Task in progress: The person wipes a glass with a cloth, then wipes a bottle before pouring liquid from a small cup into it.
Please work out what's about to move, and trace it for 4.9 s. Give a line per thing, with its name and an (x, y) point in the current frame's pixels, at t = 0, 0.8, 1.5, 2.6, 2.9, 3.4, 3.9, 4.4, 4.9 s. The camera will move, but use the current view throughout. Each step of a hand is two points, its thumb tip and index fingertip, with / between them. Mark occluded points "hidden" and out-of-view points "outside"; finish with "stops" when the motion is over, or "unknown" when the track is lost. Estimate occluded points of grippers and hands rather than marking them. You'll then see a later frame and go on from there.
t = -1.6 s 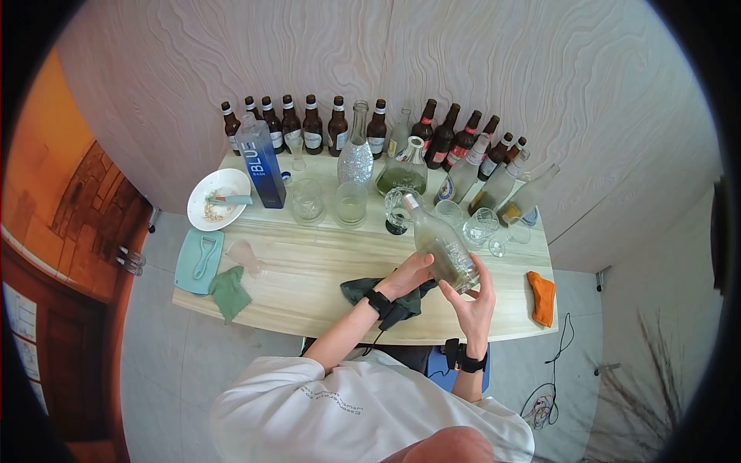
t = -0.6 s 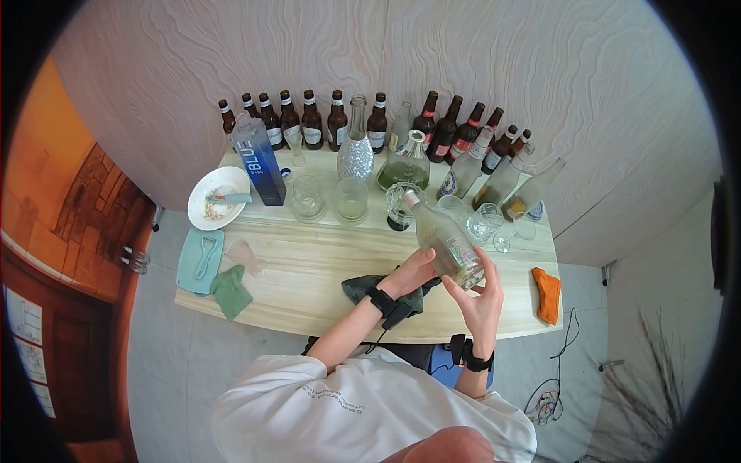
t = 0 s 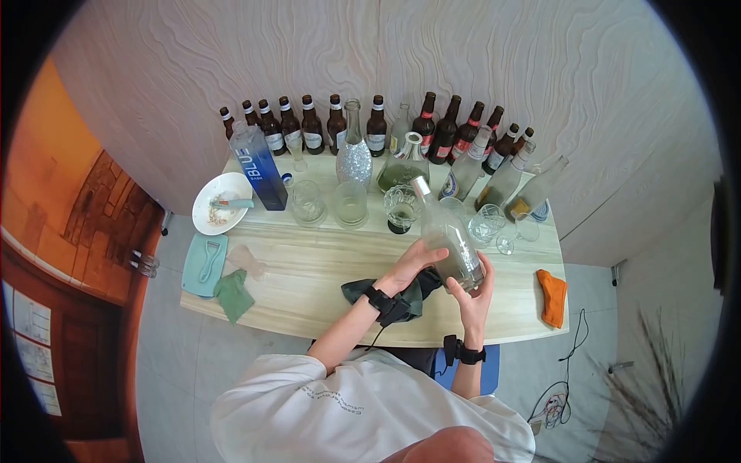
clear embossed glass bottle: (448, 237) (489, 248) (498, 252) (498, 251) (496, 251) (497, 252) (524, 265) stops
left hand: (445, 250)/(451, 236) (490, 257)/(491, 243) (495, 260)/(498, 252) (494, 255)/(502, 252) (493, 257)/(497, 253) (504, 264)/(503, 253) (529, 277)/(530, 269) (528, 275)/(530, 275) (527, 270)/(531, 272)
right hand: (449, 281)/(478, 253) (499, 279)/(517, 261) (509, 280)/(527, 265) (510, 276)/(530, 263) (508, 279)/(525, 264) (511, 284)/(523, 272) (532, 298)/(544, 293) (535, 298)/(550, 292) (537, 293)/(552, 287)

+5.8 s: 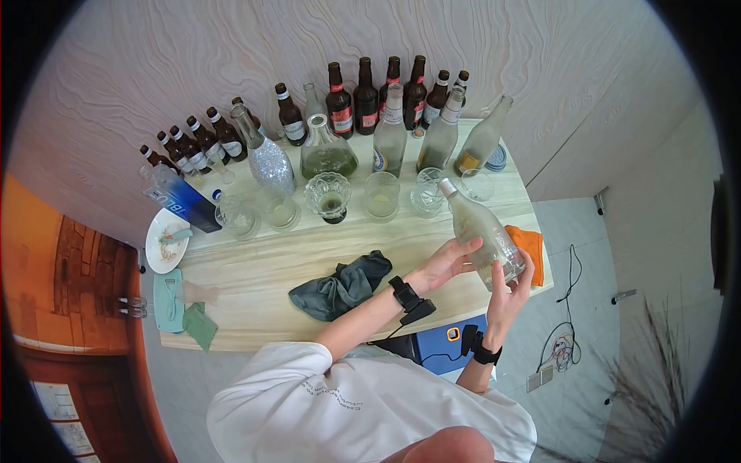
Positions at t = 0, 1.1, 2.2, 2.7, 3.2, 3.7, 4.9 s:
clear embossed glass bottle: (482, 235) (504, 236) (511, 242) (511, 242) (512, 242) (507, 238) (218, 249)
left hand: (477, 238)/(490, 236) (506, 247)/(511, 241) (505, 244)/(515, 246) (503, 243)/(515, 246) (504, 244)/(516, 247) (506, 242)/(512, 239) (238, 279)/(206, 235)
right hand: (497, 261)/(518, 248) (514, 273)/(531, 265) (519, 272)/(540, 265) (520, 272)/(541, 263) (521, 272)/(541, 264) (505, 273)/(531, 266) (236, 289)/(232, 237)

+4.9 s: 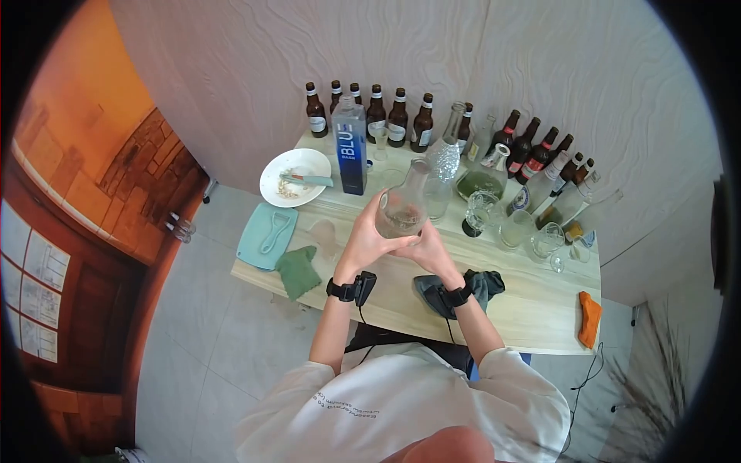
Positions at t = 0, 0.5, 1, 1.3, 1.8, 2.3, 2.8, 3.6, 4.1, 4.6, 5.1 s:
clear embossed glass bottle: (404, 206) (384, 216) (378, 215) (357, 214) stops
dark green cloth: (468, 289) (468, 289) (468, 289) (468, 289) (468, 289) (457, 292) (369, 288) (388, 280) stops
small translucent pink cup: (324, 235) (324, 235) (324, 235) (324, 235) (320, 236) (378, 247) (450, 252) (482, 252) (487, 246) (479, 256) (477, 258)
stemmed cocktail glass: (573, 253) (573, 253) (573, 253) (573, 253) (573, 253) (573, 253) (573, 253) (573, 253) (577, 252) (573, 262) (545, 269)
left hand: (415, 241)/(394, 189) (393, 246)/(373, 202) (387, 249)/(357, 221) (370, 275)/(348, 256) (338, 243)/(311, 231) (396, 259)/(381, 243) (457, 265)/(452, 240) (486, 268)/(484, 250) (489, 263)/(488, 247) (482, 272)/(475, 256) (480, 273)/(472, 260)
right hand: (389, 250)/(403, 204) (376, 256)/(388, 216) (367, 249)/(386, 214) (351, 248)/(370, 212) (402, 274)/(419, 239) (469, 300)/(486, 275) (406, 291)/(414, 264) (560, 267)/(570, 266) (563, 255)/(565, 255) (561, 265)/(563, 266) (534, 271)/(539, 268)

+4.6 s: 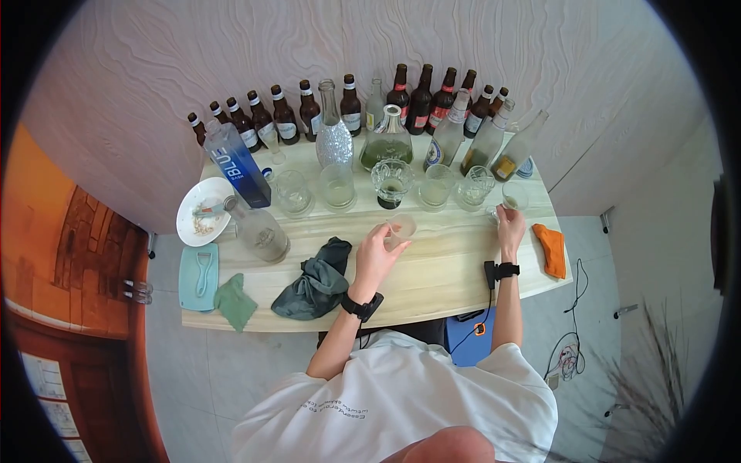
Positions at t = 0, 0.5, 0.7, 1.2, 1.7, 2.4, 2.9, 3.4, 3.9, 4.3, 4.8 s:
stemmed cocktail glass: (512, 199) (480, 219) (454, 218) (426, 212) (424, 211) (420, 213) (419, 211) (416, 209) (410, 206) (410, 213) (480, 215)
right hand: (500, 206)/(503, 206) (470, 223)/(475, 217) (448, 226)/(452, 217) (439, 220)/(437, 209) (444, 216)/(441, 210) (446, 216)/(438, 204) (446, 210)/(437, 200) (440, 210)/(433, 198) (435, 208)/(426, 197) (437, 217)/(430, 207) (470, 217)/(473, 209)

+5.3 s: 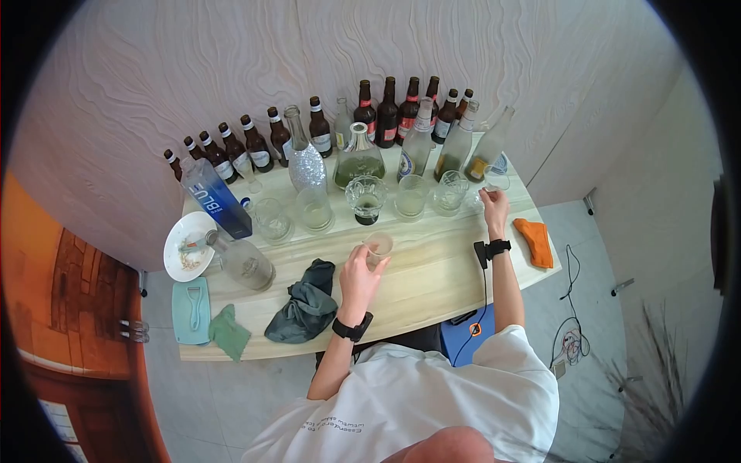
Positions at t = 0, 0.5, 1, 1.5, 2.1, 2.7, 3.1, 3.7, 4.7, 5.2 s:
patterned glass tumbler: (450, 192) (450, 192) (450, 192) (452, 190) (441, 204) (397, 221) (387, 227) (386, 228) (394, 229) (441, 214)
right hand: (481, 190)/(485, 190) (480, 198)/(490, 193) (441, 203)/(468, 186) (436, 195)/(462, 180) (432, 217)/(453, 184) (402, 226)/(403, 199) (406, 225)/(395, 204) (407, 221)/(389, 208) (400, 228)/(399, 206) (423, 232)/(448, 201)

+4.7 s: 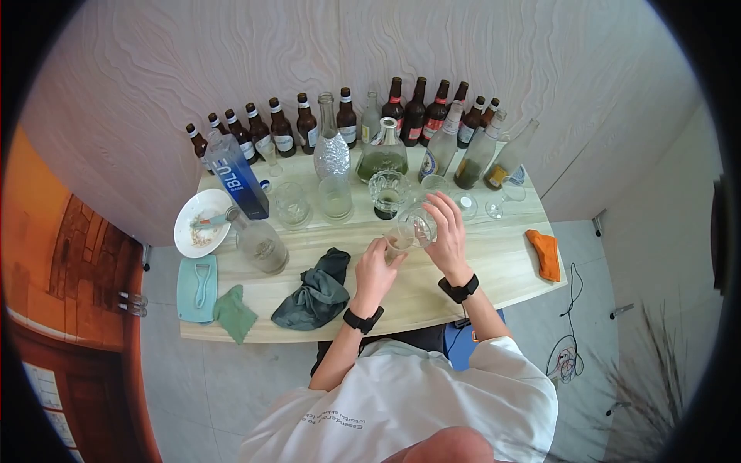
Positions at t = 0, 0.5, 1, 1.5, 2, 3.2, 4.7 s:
patterned glass tumbler: (418, 225) (461, 215) (476, 195) stops
plain glass tumbler: (433, 190) (433, 190) (433, 190) (433, 190) (433, 190) (426, 211) (410, 218)
right hand: (421, 225)/(424, 202) (441, 232)/(468, 204) (458, 201)/(483, 188) (454, 205)/(482, 188) (437, 226)/(468, 202) (420, 224)/(439, 189) (431, 218)/(416, 199)

